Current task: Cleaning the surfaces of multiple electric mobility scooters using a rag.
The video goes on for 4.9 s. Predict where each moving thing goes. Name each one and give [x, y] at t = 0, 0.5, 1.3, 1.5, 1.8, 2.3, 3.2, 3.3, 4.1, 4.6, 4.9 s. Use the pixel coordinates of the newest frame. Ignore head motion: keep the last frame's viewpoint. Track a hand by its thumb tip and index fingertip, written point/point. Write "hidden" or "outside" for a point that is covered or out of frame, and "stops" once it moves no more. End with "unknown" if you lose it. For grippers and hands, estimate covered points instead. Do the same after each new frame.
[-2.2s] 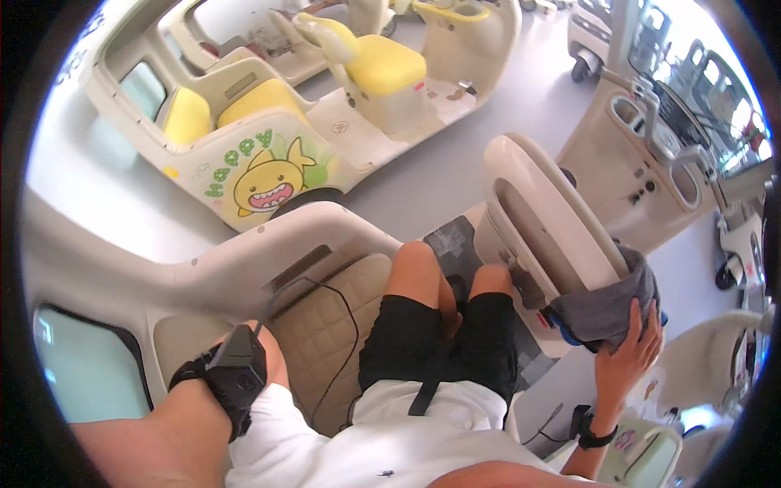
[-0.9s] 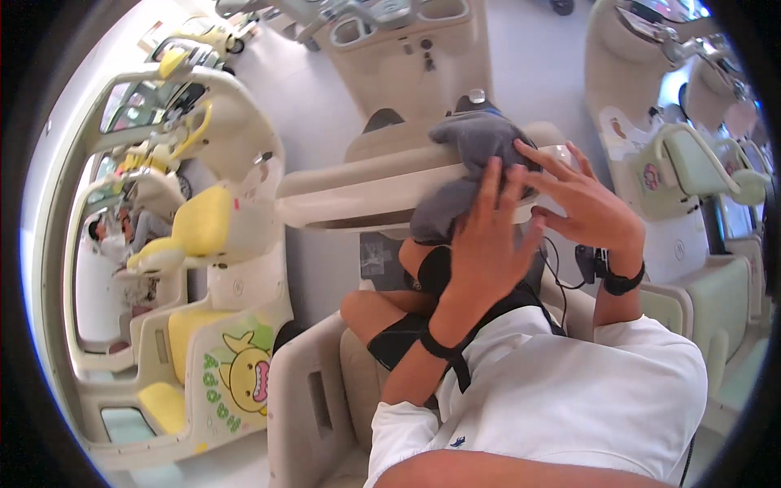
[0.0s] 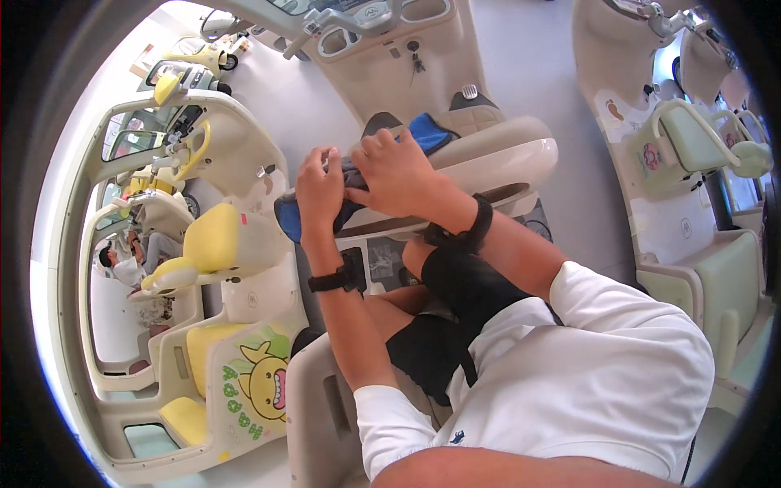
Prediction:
gray and blue cleaning rag: [351, 177] [359, 184] [344, 179] [340, 175] [384, 182] [328, 175] [403, 168] [399, 169] [320, 191] [430, 185] [435, 187]
left hand: [335, 149]/[334, 150] [284, 162]/[289, 161] [324, 167]/[317, 176] [345, 168]/[326, 165] [402, 174]/[378, 161] [332, 160]/[313, 156] [437, 167]/[419, 142] [431, 173]/[413, 146] [308, 193]/[303, 189] [493, 181]/[491, 168] [422, 177]/[417, 162]
right hand: [354, 194]/[365, 158] [338, 234]/[321, 192] [377, 228]/[346, 196] [410, 214]/[385, 181] [420, 196]/[403, 161] [372, 175]/[362, 159] [460, 138]/[461, 123] [451, 142]/[454, 127] [340, 207]/[344, 200] [448, 178]/[462, 159] [404, 176]/[422, 153]

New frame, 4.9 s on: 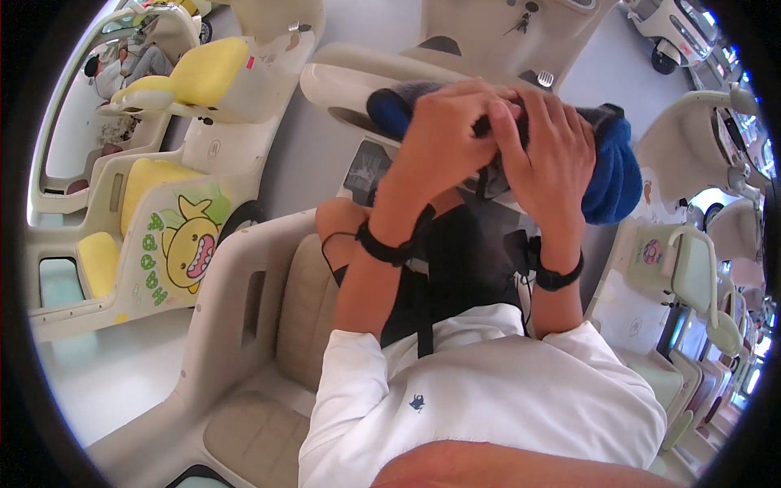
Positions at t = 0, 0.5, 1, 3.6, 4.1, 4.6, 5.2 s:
gray and blue cleaning rag: [512, 140] [461, 122] [513, 142] [489, 137] [504, 145] [532, 145] [410, 95]
left hand: [507, 121]/[510, 104] [322, 72]/[325, 61] [456, 97]/[459, 86] unknown
right hand: [492, 107]/[519, 99] [309, 73]/[349, 69] [453, 139]/[482, 99] [540, 53]/[552, 67] [519, 116]/[542, 108] [570, 113]/[600, 101] [368, 121]/[356, 62]

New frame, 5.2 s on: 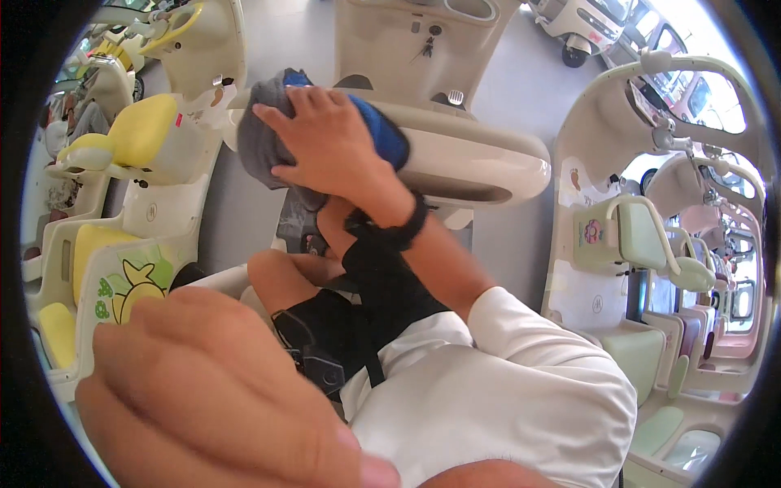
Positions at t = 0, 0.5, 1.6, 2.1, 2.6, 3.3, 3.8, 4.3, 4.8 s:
gray and blue cleaning rag: [315, 134] [421, 167] [358, 161] [356, 151] [366, 150] [383, 144] [366, 148] [414, 154] [330, 143]
left hand: [147, 453]/[176, 415] outside unknown
right hand: [280, 166]/[263, 110] [420, 154]/[441, 105] [343, 155]/[338, 103] [325, 149]/[328, 95] [345, 145]/[348, 92] [331, 133]/[329, 107] [343, 152]/[343, 104] [481, 192]/[502, 143] [402, 165]/[396, 105]

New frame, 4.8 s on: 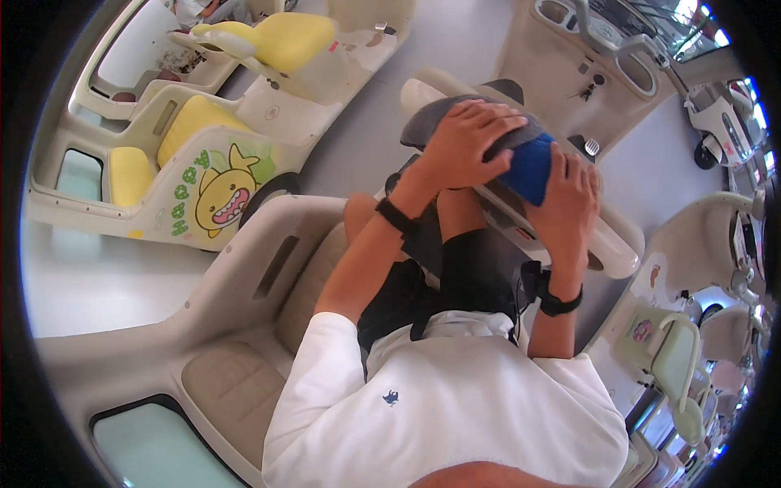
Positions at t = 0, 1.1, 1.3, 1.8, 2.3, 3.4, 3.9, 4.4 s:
gray and blue cleaning rag: [494, 146] [581, 223] [586, 293] [491, 224] [520, 222] [521, 219] [527, 214] [534, 146]
left hand: [506, 151]/[524, 119] [599, 258]/[612, 245] [580, 318]/[589, 307] [489, 207]/[480, 195] [517, 227]/[513, 200] [515, 226]/[504, 192] [504, 232]/[503, 210] [532, 143]/[534, 113]
right hand: [539, 194]/[559, 145] [623, 277]/[620, 255] [631, 294]/[634, 287] [495, 246]/[499, 251] [494, 247]/[508, 233] [507, 235]/[513, 217] [518, 254]/[517, 233] [498, 133]/[510, 112]

